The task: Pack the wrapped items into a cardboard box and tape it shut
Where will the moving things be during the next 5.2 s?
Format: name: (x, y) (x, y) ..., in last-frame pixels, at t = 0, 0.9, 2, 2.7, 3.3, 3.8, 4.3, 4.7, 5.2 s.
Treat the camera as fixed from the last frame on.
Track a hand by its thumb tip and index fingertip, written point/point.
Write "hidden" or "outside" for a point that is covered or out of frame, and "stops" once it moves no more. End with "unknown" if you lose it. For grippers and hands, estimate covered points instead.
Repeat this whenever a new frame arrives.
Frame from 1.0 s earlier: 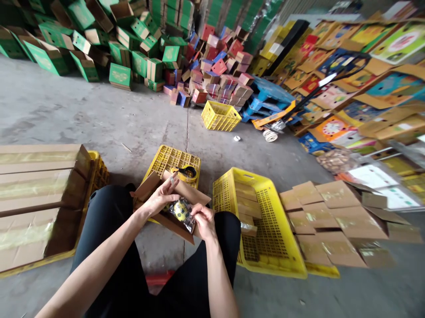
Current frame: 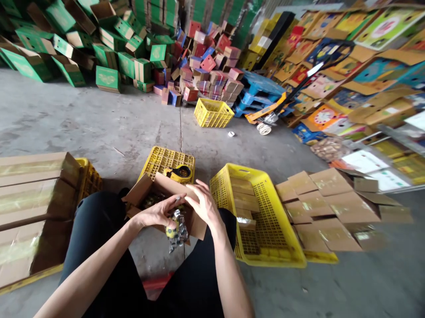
plastic-wrapped yellow-green fruit: (175, 230) (178, 223) (179, 211) (179, 211) (179, 216) (182, 220) (181, 217) (179, 215) (179, 214)
left hand: (175, 226)/(186, 195) (173, 218)/(186, 188) (180, 207)/(183, 194) (177, 201)/(181, 192) (180, 206)/(181, 197) (182, 220)/(187, 199) (183, 225)/(189, 199) (183, 220)/(187, 207) (181, 216)/(184, 203)
right hand: (188, 196)/(185, 186) (197, 194)/(195, 195) (191, 191)/(192, 193) (184, 200)/(194, 188) (186, 198)/(196, 186) (191, 191)/(191, 194) (184, 198)/(185, 200) (191, 197)/(186, 198) (183, 211)/(183, 205)

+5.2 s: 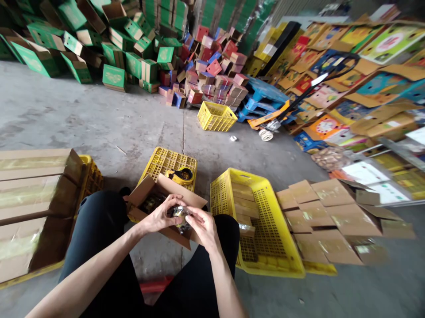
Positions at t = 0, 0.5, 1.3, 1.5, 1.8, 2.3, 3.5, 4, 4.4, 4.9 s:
plastic-wrapped yellow-green fruit: (181, 218) (179, 221) (177, 213) (178, 211) (175, 205) (178, 203) (175, 202) (177, 207) (181, 202) (181, 210)
left hand: (183, 221)/(186, 207) (184, 208)/(181, 210) (179, 192)/(176, 199) (181, 195)/(178, 200) (176, 192)/(170, 195) (178, 194)/(177, 196) (173, 193)/(172, 199) (174, 192)/(174, 198) (178, 199)/(178, 197) (184, 209)/(182, 206)
right hand: (186, 215)/(185, 209) (185, 209)/(184, 211) (182, 202)/(181, 209) (184, 201)/(183, 206) (182, 204)/(181, 196) (188, 200)/(190, 190) (187, 201)/(186, 201) (188, 202)/(186, 201) (193, 199)/(191, 198) (186, 202)/(183, 206)

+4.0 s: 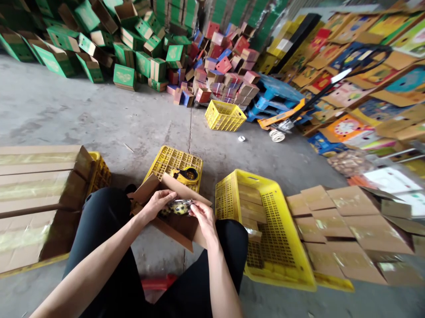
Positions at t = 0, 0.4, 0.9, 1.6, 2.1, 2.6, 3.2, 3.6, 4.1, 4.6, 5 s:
plastic-wrapped yellow-green fruit: (180, 208) (184, 203) (186, 211) (185, 217) (187, 210) (189, 206) (189, 202) (187, 201) (186, 202) (186, 204) (181, 221)
left hand: (178, 192)/(178, 198) (182, 200)/(182, 198) (188, 211)/(186, 208) (187, 204)/(187, 208) (187, 206)/(189, 203) (180, 192)/(186, 195) (180, 196)/(179, 196) (181, 195)/(181, 187) (180, 195)/(182, 196) (178, 193)/(177, 193) (176, 191)/(176, 190)
right hand: (192, 204)/(190, 202) (197, 201)/(195, 200) (189, 203)/(186, 207) (188, 204)/(186, 205) (195, 199)/(192, 206) (199, 200)/(198, 201) (202, 200)/(198, 194) (195, 202)/(194, 198) (197, 200)/(195, 199) (196, 201)/(194, 200) (183, 217)/(180, 218)

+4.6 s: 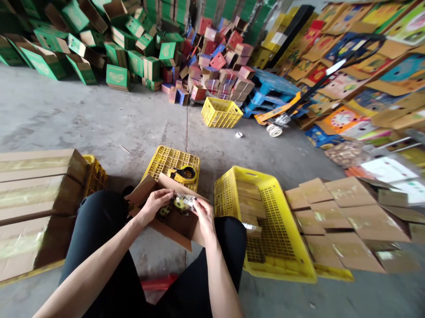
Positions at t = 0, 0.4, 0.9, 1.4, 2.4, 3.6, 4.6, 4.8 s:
plastic-wrapped yellow-green fruit: (182, 203) (178, 220) stops
plastic-wrapped yellow-green fruit: hidden hidden hidden (177, 212) (179, 198) (181, 197) (183, 202) (182, 204)
left hand: (174, 193)/(174, 192) (172, 190)/(172, 189) (172, 193)/(172, 190) (178, 198)/(180, 198) (173, 190)/(175, 193) (177, 197)/(178, 194) stops
right hand: (193, 200)/(192, 199) (181, 216)/(179, 217) (180, 205)/(176, 206) (188, 200)/(184, 203) (193, 198)/(191, 197) (190, 204)/(190, 199) (197, 199)/(197, 194) (194, 200)/(193, 194)

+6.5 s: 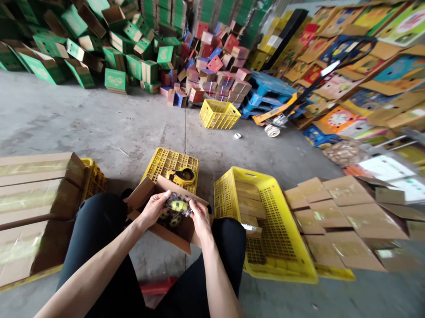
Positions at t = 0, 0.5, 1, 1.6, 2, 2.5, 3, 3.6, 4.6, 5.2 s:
plastic-wrapped yellow-green fruit: (179, 205) (183, 202) (183, 202) (183, 203) (186, 209) (183, 219) hidden hidden (187, 227) (187, 227)
plastic-wrapped yellow-green fruit: (163, 216) (163, 216) (163, 216) (163, 216) (163, 216) (163, 216) (162, 213) (165, 205) (184, 201) (182, 198)
left hand: (171, 191)/(174, 197) (173, 195)/(177, 195) (173, 195)/(173, 197) (173, 195)/(173, 198) (167, 188)/(170, 189) (166, 186)/(168, 187) (163, 185)/(164, 185) (163, 186)/(164, 187) (171, 195)/(168, 196) (174, 194)/(177, 193)
right hand: (191, 200)/(188, 200) (196, 198)/(192, 198) (196, 197)/(191, 197) (195, 197)/(191, 197) (194, 201)/(190, 201) (193, 217)/(188, 217) (163, 218)/(162, 205) (174, 205)/(171, 199) (196, 194)/(190, 197) (198, 192)/(193, 194)

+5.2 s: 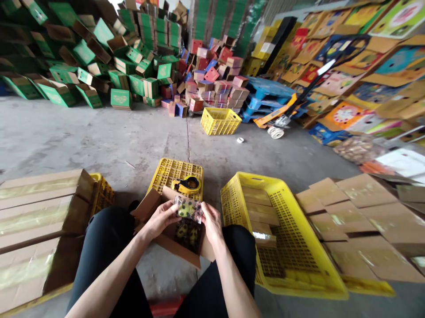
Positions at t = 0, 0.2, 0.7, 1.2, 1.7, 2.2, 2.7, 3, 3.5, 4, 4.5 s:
plastic-wrapped yellow-green fruit: (187, 209) (185, 209) (185, 208) (185, 209) (183, 208) (183, 213) (179, 226) stops
plastic-wrapped yellow-green fruit: hidden hidden hidden hidden hidden hidden hidden hidden (171, 211) (183, 211) (184, 211)
left hand: (179, 205)/(181, 203) (178, 208)/(180, 204) (175, 205)/(176, 203) (174, 200)/(179, 202) (175, 206)/(173, 201) (177, 214)/(177, 195) (168, 210)/(167, 210) (173, 220)/(166, 223) (171, 217)/(171, 210) (173, 204)/(174, 208) (174, 207)/(172, 208)
right hand: (203, 202)/(198, 203) (199, 204)/(194, 202) (195, 210)/(193, 208) (197, 209)/(195, 205) (198, 211)/(196, 207) (195, 210)/(194, 207) (185, 218)/(187, 218) (181, 219)/(181, 217) (185, 216)/(186, 217) (191, 213)/(189, 207) (196, 211)/(195, 210)

